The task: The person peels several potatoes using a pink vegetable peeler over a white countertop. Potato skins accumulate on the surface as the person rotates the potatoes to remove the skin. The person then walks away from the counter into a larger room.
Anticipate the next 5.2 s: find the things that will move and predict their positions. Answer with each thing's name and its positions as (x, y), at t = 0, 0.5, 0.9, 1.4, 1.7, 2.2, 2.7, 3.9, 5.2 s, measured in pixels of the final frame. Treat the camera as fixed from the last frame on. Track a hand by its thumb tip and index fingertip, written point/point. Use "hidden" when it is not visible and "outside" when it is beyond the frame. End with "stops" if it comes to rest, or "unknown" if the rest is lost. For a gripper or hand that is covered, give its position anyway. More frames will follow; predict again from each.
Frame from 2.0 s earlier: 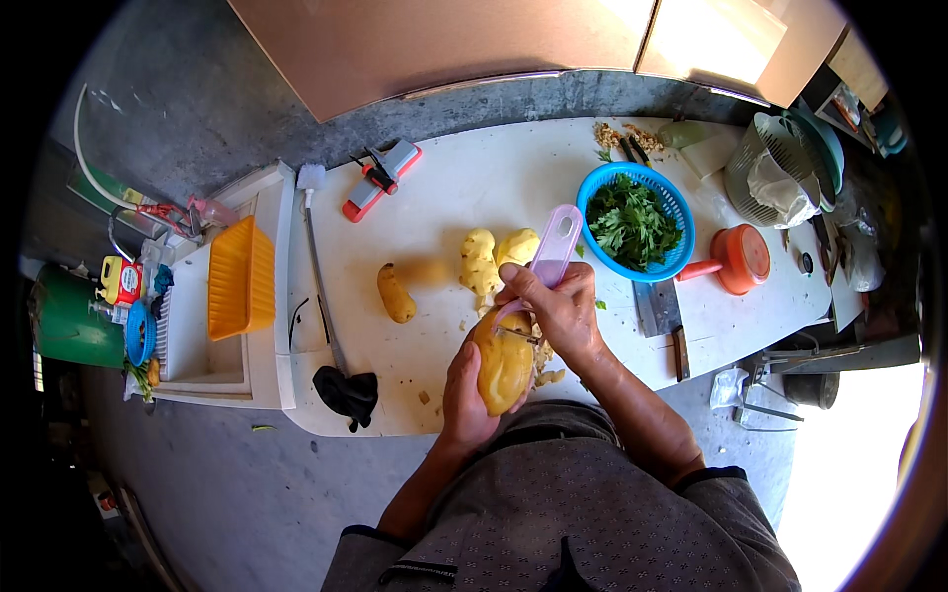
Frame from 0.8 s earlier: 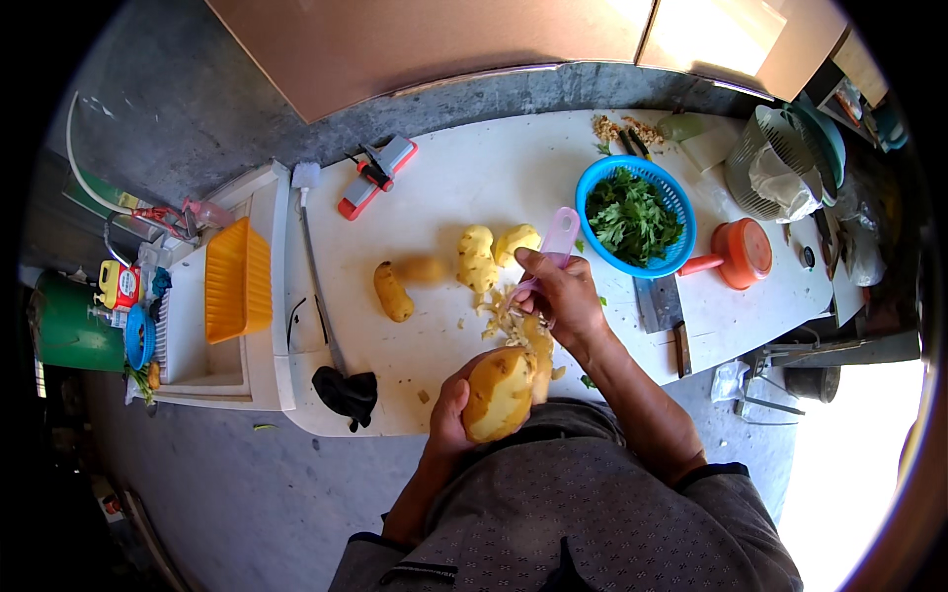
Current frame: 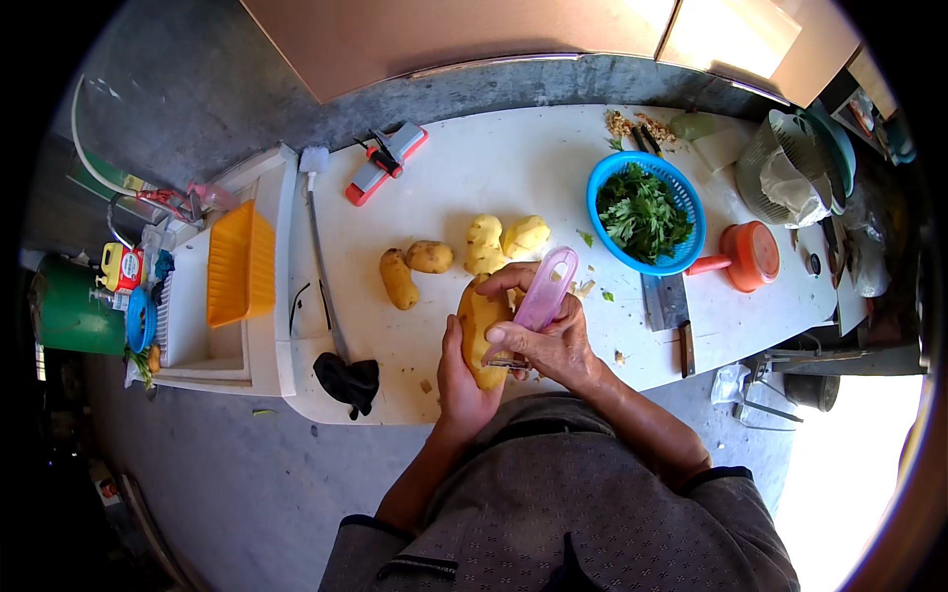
large partly peeled potato: (481, 332) (491, 333) (503, 345) (521, 372) (501, 348) (492, 345) (513, 357) (498, 383) (487, 337)
pink vegetable peeler: (536, 305) (535, 297) (550, 268) (563, 251) (592, 252) (560, 284) (554, 267) (517, 271) (572, 276)
left hand: (444, 317)/(492, 311) (455, 318)/(491, 303) (458, 327)/(505, 318) (478, 346)/(530, 329) (463, 338)/(504, 317) (451, 337)/(497, 318) (479, 339)/(515, 309) (455, 369)/(523, 357) (449, 326)/(497, 302)
right hand: (489, 329)/(490, 296) (492, 308)/(491, 285) (512, 272)/(509, 279) (530, 243)/(534, 274) (550, 248)/(548, 265) (542, 305)/(549, 304) (510, 276)/(510, 287) (494, 263)/(499, 280) (544, 270)/(538, 281)

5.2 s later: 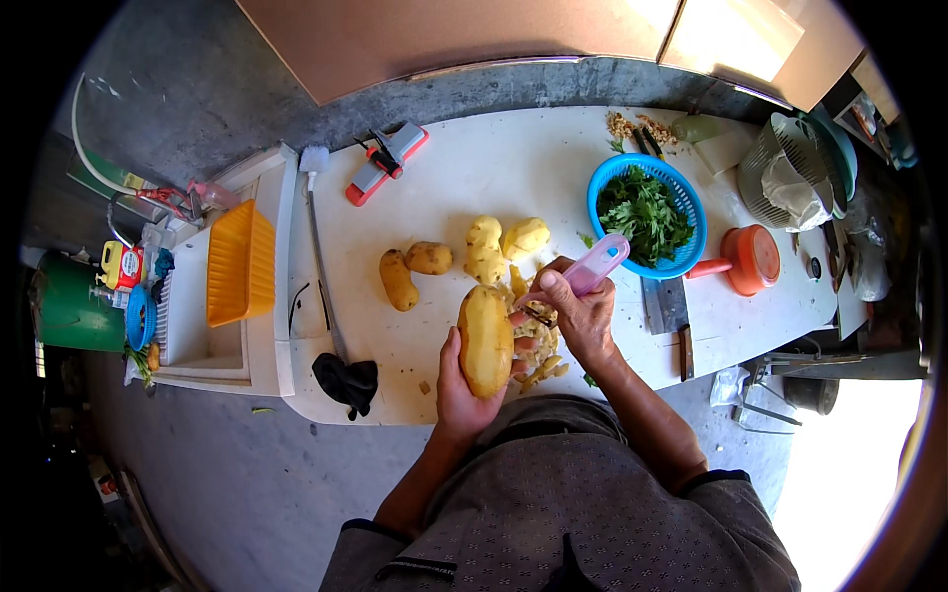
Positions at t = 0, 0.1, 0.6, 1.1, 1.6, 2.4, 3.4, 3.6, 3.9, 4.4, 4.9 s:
large partly peeled potato: (486, 340) (486, 339) (483, 340) (484, 331) (499, 346) (501, 369) (485, 349) (472, 340) (478, 335) (493, 311) (512, 344)
pink vegetable peeler: (572, 280) (575, 281) (589, 270) (527, 313) (545, 285) (546, 273) (563, 296) (567, 294) (568, 305) (540, 308) (569, 257)
left hand: (448, 329)/(497, 305) (450, 326)/(498, 303) (451, 328)/(497, 308) (454, 318)/(490, 305) (463, 328)/(512, 329) (457, 346)/(521, 354) (457, 351)/(483, 312) (437, 332)/(482, 317) (440, 323)/(485, 314) (469, 310)/(504, 285) (483, 323)/(528, 328)
right hand: (543, 274)/(538, 284) (546, 274)/(538, 283) (570, 258)/(554, 284) (486, 332)/(490, 292) (509, 289)/(506, 290) (510, 279)/(508, 296) (525, 322)/(528, 319) (543, 318)/(555, 324) (522, 323)/(517, 303) (494, 317)/(497, 303) (538, 252)/(526, 272)

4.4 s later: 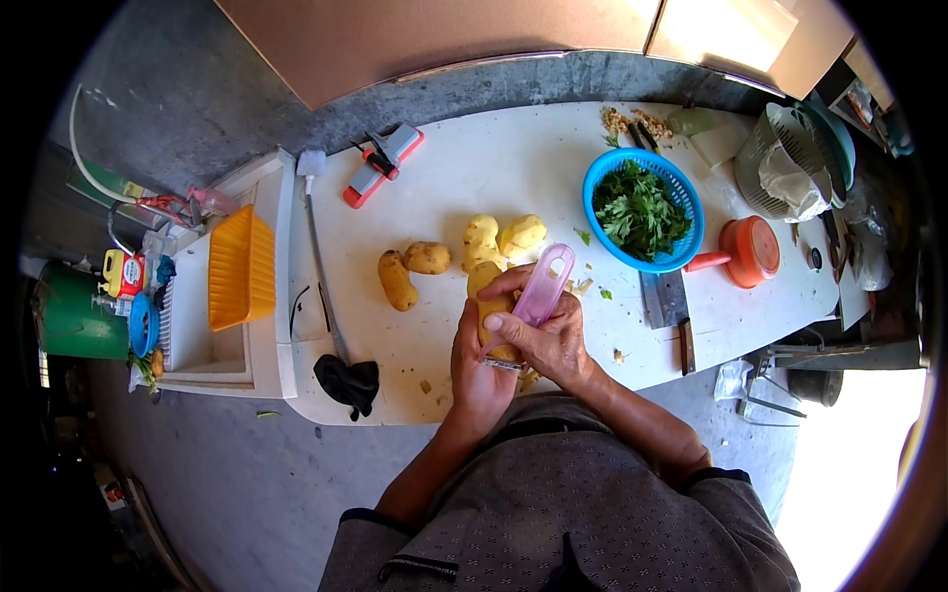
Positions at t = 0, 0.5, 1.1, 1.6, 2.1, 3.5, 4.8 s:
large partly peeled potato: (489, 308) (508, 341) (504, 344) (493, 339) (514, 355) (507, 361) (487, 345)
pink vegetable peeler: (533, 303) (562, 252) (580, 251) (574, 276) (547, 278) (545, 287) (581, 267)
left hand: (464, 307)/(499, 283) (479, 321)/(524, 325) (469, 329)/(520, 313) (459, 328)/(499, 302) (489, 332)/(517, 309) (481, 336)/(507, 310) (448, 338)/(505, 306)
right hand: (488, 314)/(491, 300) (530, 248)/(520, 268) (540, 256)/(543, 270) (547, 293)/(555, 301) (506, 291)/(505, 293) (502, 307)/(506, 308) (543, 266)/(540, 276)

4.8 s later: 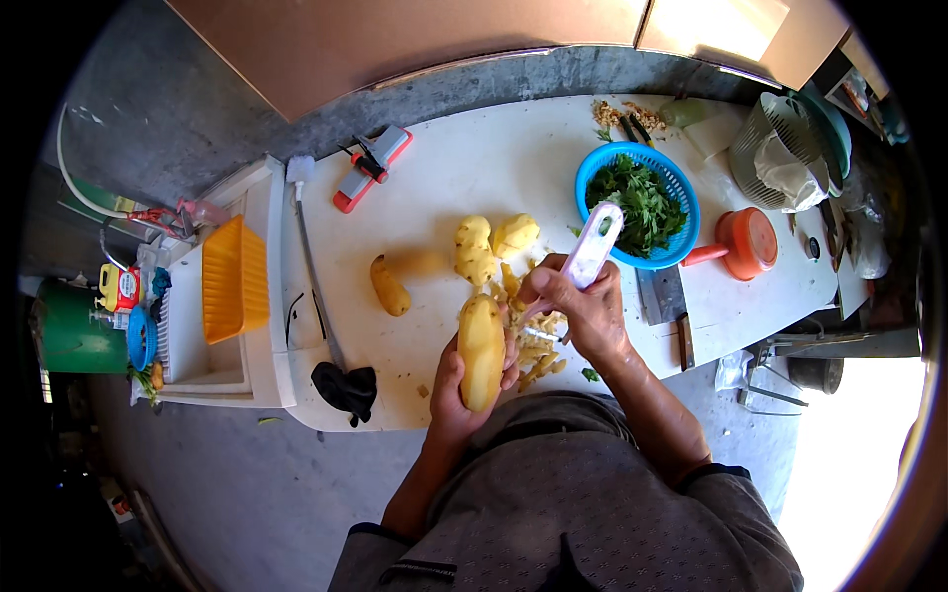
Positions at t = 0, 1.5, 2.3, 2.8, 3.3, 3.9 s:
large partly peeled potato: (481, 352) (497, 364) (503, 374) (505, 394) (489, 347) (461, 346)
pink vegetable peeler: (575, 271) (535, 264) (539, 264) (551, 259) (556, 293) (576, 281)
left hand: (441, 347)/(498, 311) (464, 353)/(520, 337) (492, 401)/(532, 341) (488, 428)/(535, 342) (504, 389)/(490, 295) (431, 341)/(482, 305)
right hand: (535, 272)/(533, 281) (496, 262)/(496, 288) (501, 263)/(513, 293) (520, 249)/(527, 278) (510, 326)/(519, 320) (554, 305)/(579, 311)

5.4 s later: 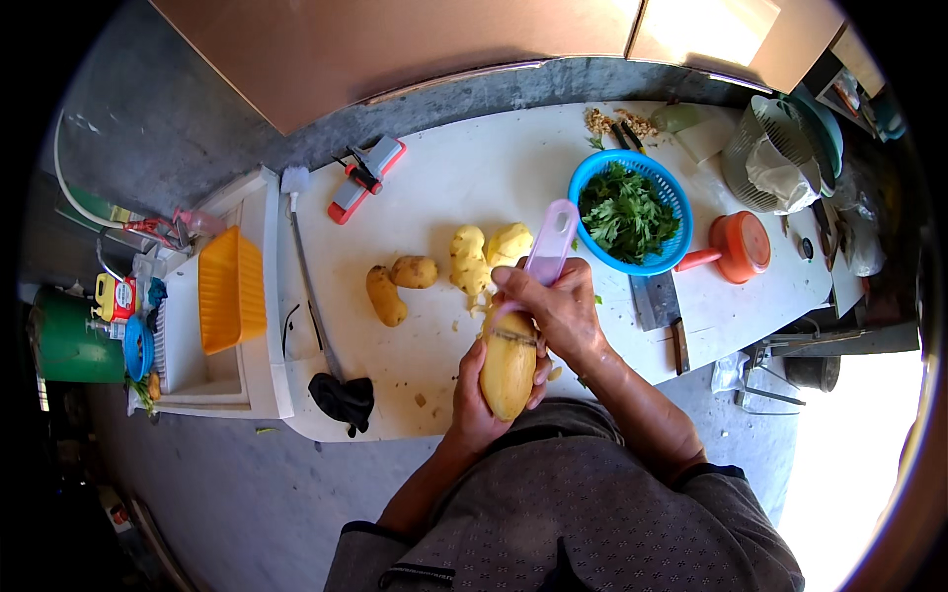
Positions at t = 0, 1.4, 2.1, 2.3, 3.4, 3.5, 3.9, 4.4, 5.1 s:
large partly peeled potato: (508, 364) (487, 354) (510, 372) (517, 378) (497, 366) (498, 365) (481, 365) (486, 341) (498, 351)
pink vegetable peeler: (539, 269) (564, 305) (539, 291) (546, 278) (560, 290) (544, 305) (572, 288) (524, 329) (526, 294)
left hand: (475, 338)/(535, 332) (489, 368)/(487, 302) (509, 376)/(533, 337) (515, 380)/(540, 343) (512, 380)/(493, 311) (511, 381)/(491, 313) (468, 359)/(488, 309) (454, 326)/(491, 305) (462, 326)/(510, 320)
right hand: (502, 271)/(509, 297) (536, 332)/(540, 331) (496, 303)/(505, 318) (502, 287)/(516, 309) (518, 324)/(537, 316) (515, 343)/(530, 327) (540, 316)/(554, 320) (482, 353)/(485, 327) (485, 302)/(491, 306)

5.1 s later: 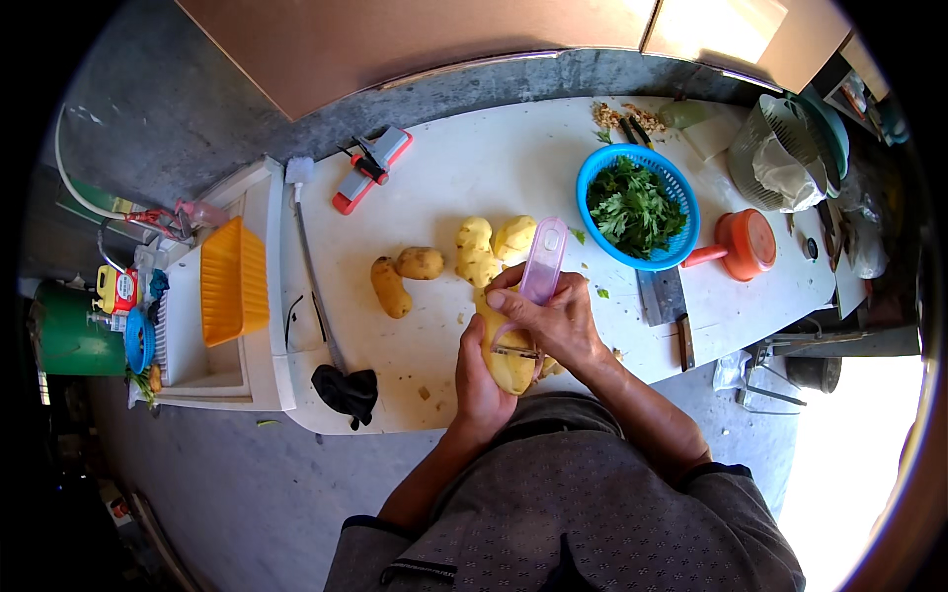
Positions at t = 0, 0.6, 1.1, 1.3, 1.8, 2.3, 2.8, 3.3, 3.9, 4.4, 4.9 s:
large partly peeled potato: (505, 343) (519, 365) (503, 347) (497, 339) (482, 331) (499, 325) (519, 345) (531, 376) (499, 343) (496, 332) (527, 313)
pink vegetable peeler: (535, 286) (555, 244) (581, 257) (553, 294) (577, 293) (543, 311) (562, 265) (570, 254) (571, 291) (591, 293) (613, 310)
left hand: (469, 317)/(517, 312) (481, 343)/(541, 336) (472, 344)/(505, 297) (482, 339)/(492, 294) (450, 314)/(483, 301) (468, 313)/(498, 300) (484, 323)/(523, 309) (497, 355)/(549, 337) (469, 331)/(494, 299) (456, 316)/(492, 303) (509, 287)/(532, 279)
right hand: (493, 294)/(499, 298) (521, 242)/(528, 269) (534, 276)/(541, 278) (521, 325)/(532, 312) (535, 318)/(544, 318) (503, 324)/(506, 313) (527, 265)/(528, 288) (538, 249)/(539, 273) (537, 325)/(541, 315) (546, 319)/(553, 319) (577, 331)/(584, 331)

